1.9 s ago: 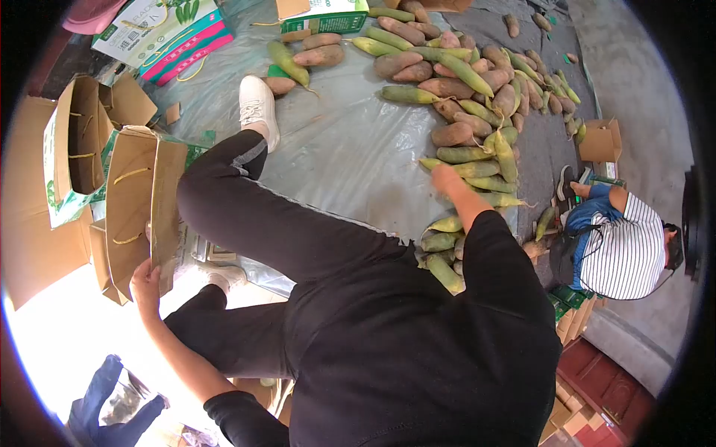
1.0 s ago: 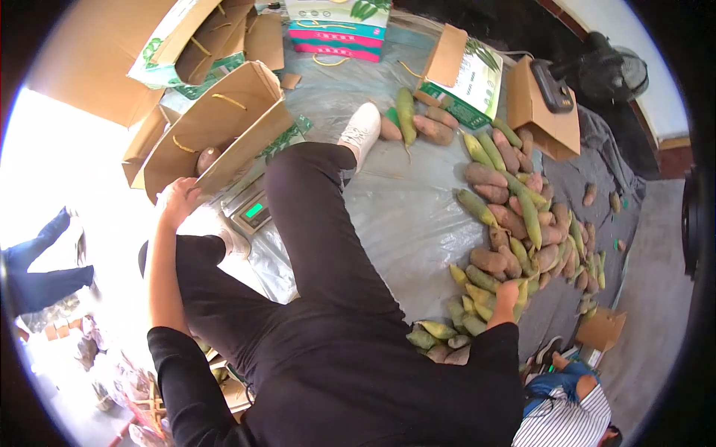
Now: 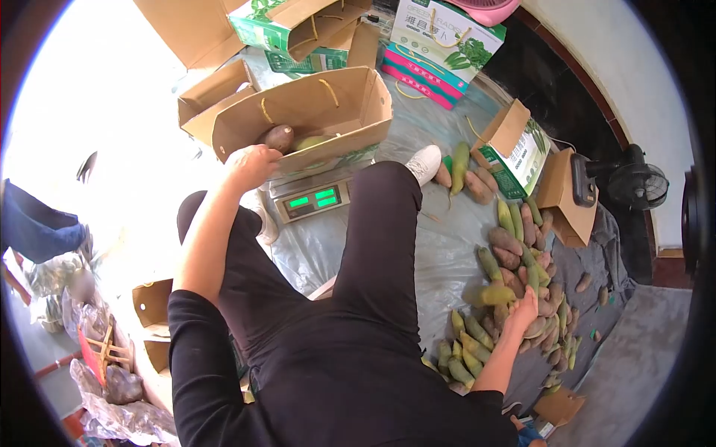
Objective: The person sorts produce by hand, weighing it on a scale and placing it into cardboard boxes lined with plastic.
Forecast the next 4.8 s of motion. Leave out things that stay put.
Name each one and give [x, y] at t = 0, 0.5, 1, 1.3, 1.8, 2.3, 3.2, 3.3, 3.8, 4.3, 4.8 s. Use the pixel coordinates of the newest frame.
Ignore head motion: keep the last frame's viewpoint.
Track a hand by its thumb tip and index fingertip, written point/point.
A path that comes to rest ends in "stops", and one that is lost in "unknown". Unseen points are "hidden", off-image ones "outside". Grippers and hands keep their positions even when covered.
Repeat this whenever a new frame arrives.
open cardboard box with yellow handles: [302, 121] [300, 122] [298, 124] [292, 127] [315, 124] [323, 124] [334, 117] [332, 117] [322, 110] [314, 114] [301, 121]
large green radish: [492, 295] [475, 123] [348, 93] [347, 117] [316, 132] stops
reddish-brown radish: [465, 225] [465, 225] [465, 225] [465, 225] [465, 225] [465, 225] [465, 225] [465, 224] [464, 222] [461, 149] [345, 95]
left hand: [274, 166]/[277, 160] [273, 169]/[279, 160] [274, 171]/[278, 160] [276, 170]/[279, 156] [275, 168]/[279, 153] [279, 164]/[281, 150] [285, 161]/[285, 144] [283, 161]/[285, 142] [290, 162]/[288, 141] [290, 169]/[286, 148] [283, 168]/[279, 146]
right hand: [531, 290]/[528, 285] [541, 82]/[526, 70] [370, 14]/[362, 14] [316, 71]/[314, 75] [431, 199]/[428, 198] [427, 275]/[426, 276] [463, 223]/[462, 232] [464, 223]/[463, 233] [462, 217]/[460, 226] [456, 166]/[472, 157] [368, 111]/[368, 71]

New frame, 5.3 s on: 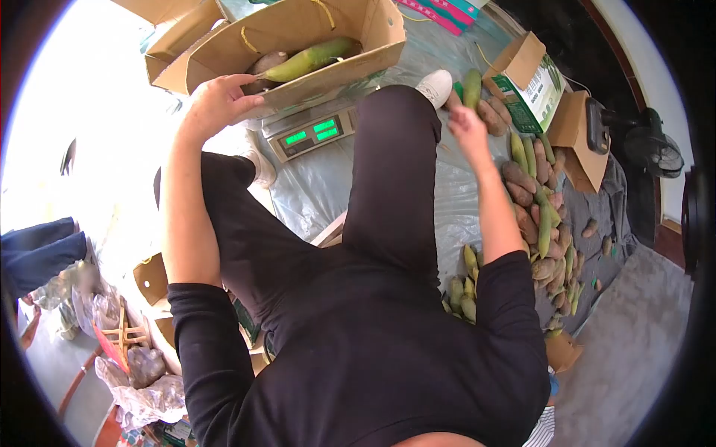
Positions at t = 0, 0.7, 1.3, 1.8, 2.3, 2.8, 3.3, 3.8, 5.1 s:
open cardboard box with yellow handles: [296, 54] [309, 58] [316, 60] [316, 60] [316, 60] [297, 64] [290, 54] [290, 52] [293, 63]
green radish with yellowish tip: [470, 259] [470, 259] [470, 259] [470, 259] [464, 254] [456, 247] [494, 121] outside [343, 50]
left hand: [257, 101]/[252, 82] [252, 94]/[251, 77] [246, 87]/[247, 72] [237, 86]/[239, 72] [252, 86]/[252, 70] [257, 89]/[253, 73] [241, 98]/[237, 84] stops
right hand: [448, 123]/[450, 108] [414, 257]/[409, 257] [419, 261]/[418, 259] [446, 252]/[455, 244] [463, 244]/[464, 242] [470, 225]/[476, 219] [533, 134]/[539, 135] unknown

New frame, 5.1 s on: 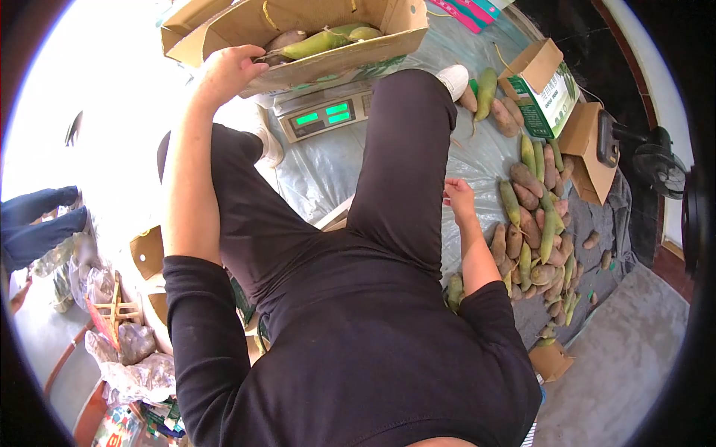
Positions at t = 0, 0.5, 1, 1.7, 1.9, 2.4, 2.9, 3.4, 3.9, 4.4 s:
open cardboard box with yellow handles: [313, 40] [317, 42] [329, 38] [329, 38] [329, 38] [320, 34] [317, 33] [314, 33] [314, 31] [312, 27]
tapered green radish: [496, 281] [496, 281] [496, 281] [496, 281] [496, 281] [481, 268] [514, 58] [345, 3] stops
left hand: [261, 67]/[258, 53] [255, 67]/[258, 53] [248, 56]/[252, 45] [251, 57]/[257, 41] [260, 57]/[263, 41] [265, 69]/[265, 66] [265, 71]/[267, 68] [256, 60]/[258, 50] [224, 42]/[212, 23] [215, 39]/[193, 37]
right hand: [446, 186]/[445, 181] [445, 201]/[445, 198] [433, 278]/[432, 274] [486, 292]/[497, 293] [485, 288]/[498, 293] [487, 272]/[498, 273] [543, 84]/[553, 75] outside outside outside

